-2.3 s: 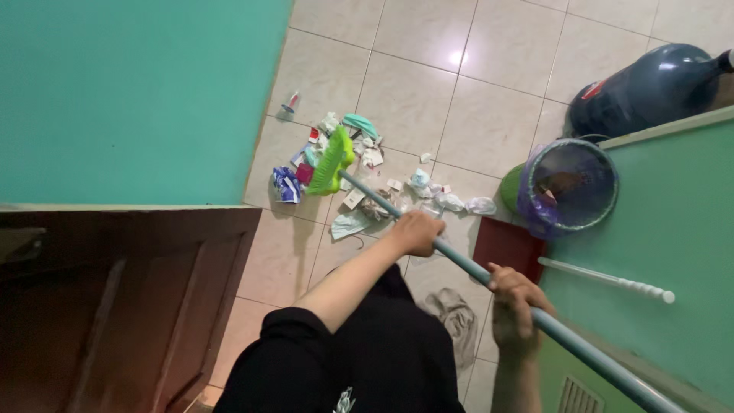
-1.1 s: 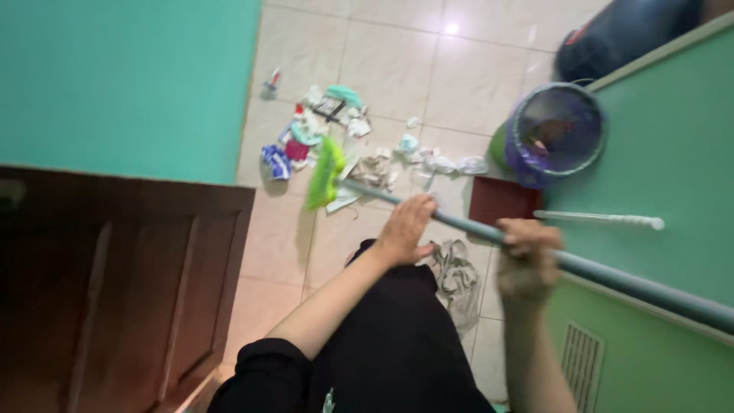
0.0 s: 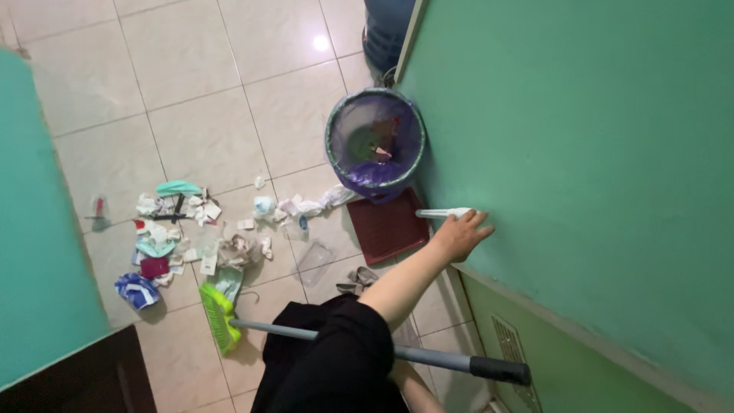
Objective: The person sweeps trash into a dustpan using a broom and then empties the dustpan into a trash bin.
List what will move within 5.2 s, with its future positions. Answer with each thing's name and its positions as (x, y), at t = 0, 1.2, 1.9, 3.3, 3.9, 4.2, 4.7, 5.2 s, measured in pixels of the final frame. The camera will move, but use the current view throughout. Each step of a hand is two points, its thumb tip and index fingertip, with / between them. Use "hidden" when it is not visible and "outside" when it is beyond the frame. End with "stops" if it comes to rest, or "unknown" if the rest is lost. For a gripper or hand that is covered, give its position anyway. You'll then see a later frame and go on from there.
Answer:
green broom with grey handle: (344, 342) (355, 339) (359, 342) (260, 327) outside outside outside (186, 379)
red dustpan with white handle: (390, 226) (393, 227) (389, 242) (141, 335) (196, 363) (215, 352) (226, 352) (231, 343)
crumpled beige wrapper: (239, 250) (239, 250) (239, 250) (239, 250) (239, 250) (239, 250) (239, 250) (181, 344)
left hand: (468, 243)/(494, 226) (472, 237)/(473, 236) (398, 245)/(397, 237) outside outside outside outside outside
right hand: (354, 356)/(355, 355) (357, 346)/(355, 343) (360, 344)/(357, 342) (262, 314)/(255, 309) (178, 401)/(175, 397) outside outside (167, 372)/(182, 364)

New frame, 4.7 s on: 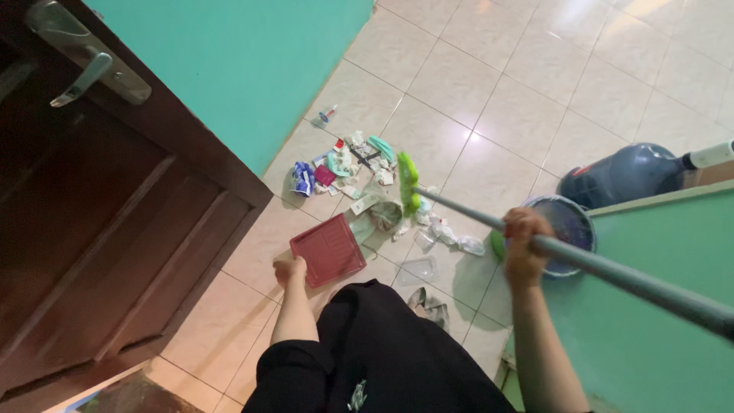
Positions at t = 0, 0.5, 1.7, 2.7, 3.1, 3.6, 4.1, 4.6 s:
green broom with grey handle: (493, 224) (501, 238) (502, 248) (488, 245) (484, 247) (489, 238) (537, 227) (624, 195)
red dustpan with white handle: (328, 250) (339, 246) (345, 234) (340, 243) (344, 236) (347, 236) (383, 212) (423, 180)
crumpled beige wrapper: (387, 213) (381, 216) (370, 214) (346, 228) (359, 213) (339, 230) (368, 207) (395, 180)
left hand: (296, 254)/(282, 265) (315, 258)/(311, 261) (328, 235)/(317, 231) (319, 250)/(308, 248) (316, 251)/(306, 248) (316, 250)/(307, 247) (332, 221)/(325, 218) (370, 173)/(361, 173)
right hand: (525, 219)/(518, 233) (508, 224)/(502, 228) (525, 252)/(519, 252) (524, 250)/(517, 253) (485, 246)/(480, 248) (520, 239)/(513, 242) (572, 229)/(564, 232) (656, 190)/(647, 190)

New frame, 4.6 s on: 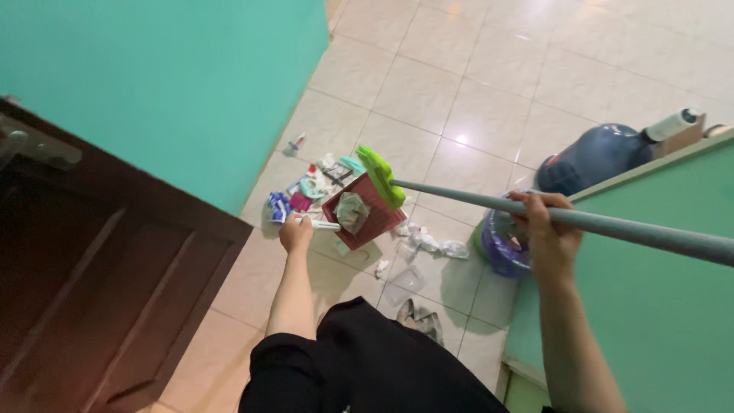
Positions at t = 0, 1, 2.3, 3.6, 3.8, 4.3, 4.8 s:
green broom with grey handle: (510, 206) (497, 157) outside outside outside outside outside
red dustpan with white handle: (362, 212) (383, 183) (502, 201) (585, 230) (596, 237) (628, 226) (620, 233)
crumpled beige wrapper: (351, 211) (384, 185) (475, 193) (536, 220) (542, 222) (555, 230) (569, 239)
left hand: (308, 215)/(301, 216) (332, 141)/(327, 140) (459, 127)/(455, 129) (597, 183)/(591, 170) (616, 191)/(612, 177) (659, 214)/(661, 206) (640, 226)/(645, 221)
right hand: (534, 198)/(528, 198) (537, 130)/(525, 150) outside outside outside outside outside

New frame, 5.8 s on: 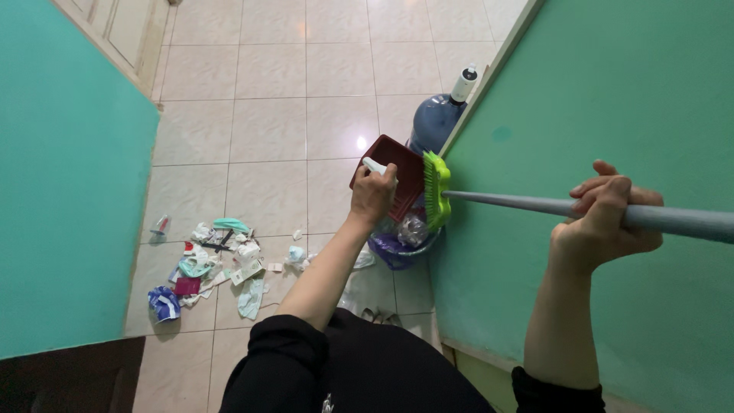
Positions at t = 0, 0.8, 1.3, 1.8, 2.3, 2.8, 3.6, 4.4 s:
green broom with grey handle: (556, 206) (503, 204) (421, 184) (300, 179) (293, 149) (302, 137) (330, 170) (320, 219)
red dustpan with white handle: (390, 177) (353, 200) (267, 205) (220, 266) (232, 273) (224, 246) (213, 240) (217, 271)
left hand: (395, 177)/(391, 172) (331, 179)/(320, 170) (210, 201)/(195, 203) (175, 262)/(158, 264) (187, 275)/(175, 280) (193, 247)/(180, 249) (194, 241)/(182, 242) (215, 270)/(201, 270)
right hand: (623, 182)/(604, 206) (583, 170)/(565, 199) (553, 150)/(534, 168) (312, 138)/(316, 152) (275, 141)/(280, 149) (281, 137)/(284, 145) (305, 170)/(306, 174) (292, 214)/(292, 215)

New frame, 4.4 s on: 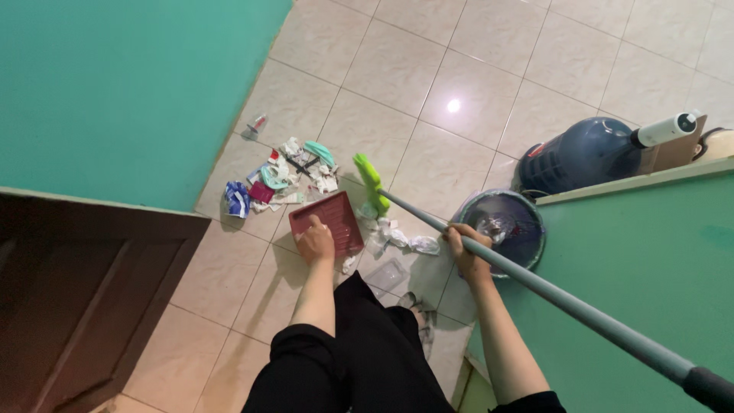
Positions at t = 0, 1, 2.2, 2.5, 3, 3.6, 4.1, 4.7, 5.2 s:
green broom with grey handle: (482, 252) (488, 258) (485, 271) (496, 261) (486, 268) (497, 265) (513, 278) (552, 299) (569, 317)
red dustpan with white handle: (327, 226) (336, 237) (326, 235) (326, 237) (323, 238) (336, 235) (352, 233) (366, 217) (383, 200)
crumpled light blue and white wad: (368, 212) (368, 212) (361, 222) (353, 226) (357, 234) (360, 225) (372, 218) (382, 203) (388, 194)
left hand: (326, 224)/(312, 218) (327, 247)/(317, 250) (328, 255)/(320, 258) (327, 261)/(309, 257) (321, 274)/(307, 267) (310, 273)/(303, 274) (298, 287)/(294, 285) (286, 273)/(283, 269) (276, 246)/(277, 244)
right hand: (452, 229)/(447, 227) (468, 238)/(463, 236) (471, 259)/(465, 255) (502, 260)/(491, 257) (482, 259)/(474, 258) (508, 265)/(497, 262) (522, 277)/(512, 271) (569, 299)/(556, 293) (587, 320)/(576, 314)

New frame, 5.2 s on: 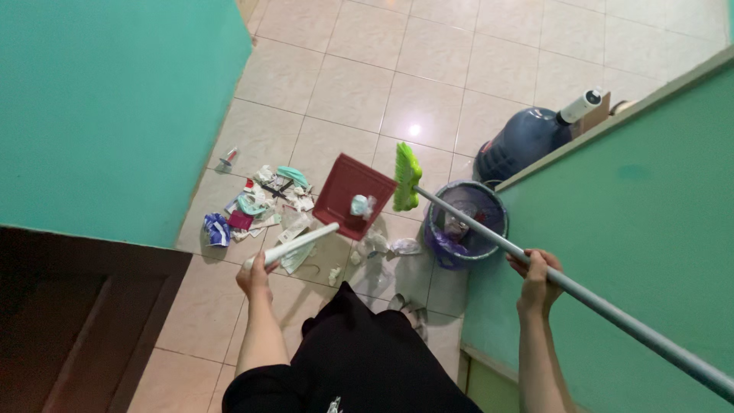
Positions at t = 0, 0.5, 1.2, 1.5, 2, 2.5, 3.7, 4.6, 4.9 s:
green broom with grey handle: (522, 255) (523, 303) (559, 304) (580, 278) (595, 264) (617, 263) (616, 262) (625, 273) (624, 290)
red dustpan with white handle: (353, 197) (363, 190) (430, 203) (440, 207) (480, 208) (516, 200) (511, 201) (510, 194) (530, 197)
crumpled light blue and white wad: (361, 205) (352, 205) (402, 207) (404, 207) (430, 204) hidden (494, 252) stops
left hand: (260, 251)/(261, 252) (288, 198)/(287, 203) (358, 155)/(351, 164) (395, 155)/(384, 161) (471, 164)/(454, 163) (534, 207)/(518, 204) (510, 218)/(499, 211) (487, 212)/(477, 202) (498, 216)/(494, 203)
right hand: (536, 252)/(527, 251) (532, 293)/(522, 293) (526, 279)/(519, 281) (522, 267)/(517, 271) (532, 261)/(528, 266) (548, 262)/(544, 266) (547, 259)/(543, 261) (545, 260)/(540, 263) (546, 268)/(541, 272)

